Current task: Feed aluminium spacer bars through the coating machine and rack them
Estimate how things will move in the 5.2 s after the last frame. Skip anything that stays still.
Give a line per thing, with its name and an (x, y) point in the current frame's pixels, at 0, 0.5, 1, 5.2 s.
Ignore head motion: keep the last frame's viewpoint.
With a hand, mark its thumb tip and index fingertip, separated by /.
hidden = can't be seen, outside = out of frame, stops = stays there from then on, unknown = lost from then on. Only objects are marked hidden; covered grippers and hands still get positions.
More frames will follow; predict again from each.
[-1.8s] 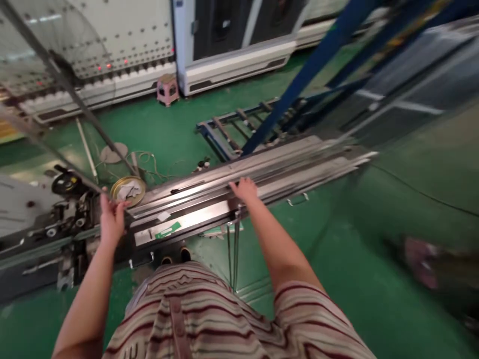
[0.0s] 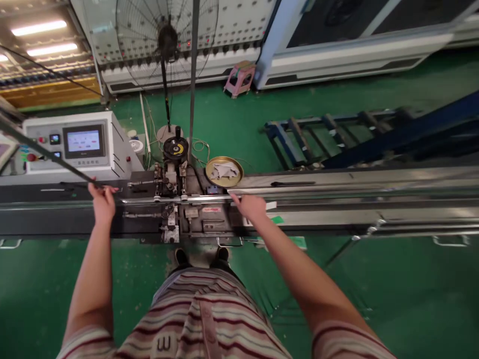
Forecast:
rectangular aluminium spacer frame: (178, 199) (240, 194) (203, 194) (175, 197)
right hand: (232, 196)/(244, 205) (364, 181)/(417, 180) (307, 172)/(301, 180) (287, 182)/(293, 179)

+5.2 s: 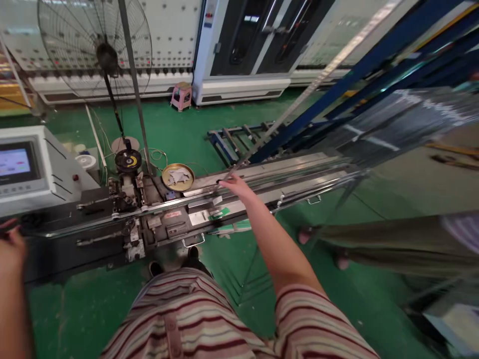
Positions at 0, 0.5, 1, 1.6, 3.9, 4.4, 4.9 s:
rectangular aluminium spacer frame: (131, 213) (75, 234) (94, 233) (124, 232) (153, 208) (192, 194) (165, 206)
right hand: (219, 182)/(223, 179) (162, 197)/(160, 202) unknown

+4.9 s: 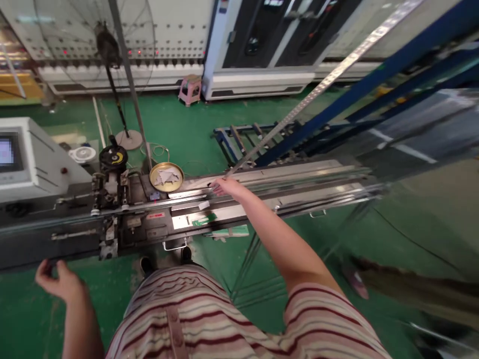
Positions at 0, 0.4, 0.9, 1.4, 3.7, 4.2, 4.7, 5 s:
rectangular aluminium spacer frame: (135, 208) (55, 232) outside outside (159, 207) (96, 214) (39, 228) outside
left hand: (66, 259)/(49, 257) (41, 292)/(30, 289) outside outside (64, 210)/(41, 196) unknown
right hand: (215, 183)/(210, 187) (155, 202)/(153, 206) (80, 219)/(79, 222) (56, 220)/(51, 224) (217, 194)/(223, 197) (184, 187)/(190, 186) (127, 200)/(128, 203) (84, 213)/(87, 215)

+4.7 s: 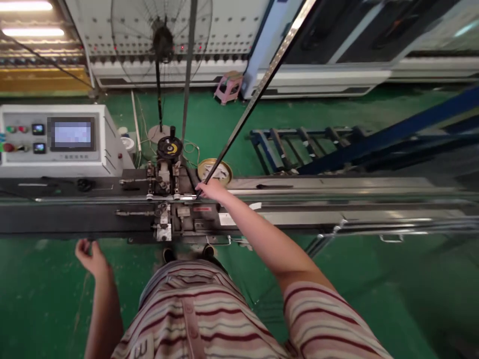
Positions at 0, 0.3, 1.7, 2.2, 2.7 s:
rectangular aluminium spacer frame: (120, 199) (69, 208) outside outside hidden
left hand: (97, 241)/(83, 241) (92, 266)/(81, 265) outside outside outside
right hand: (198, 186)/(196, 190) (157, 193)/(156, 195) unknown

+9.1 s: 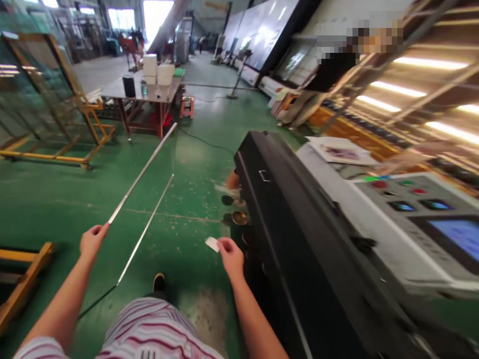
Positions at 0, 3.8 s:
small white label: (213, 243) (270, 95)
left hand: (110, 221)/(108, 230) (266, 95)/(265, 96)

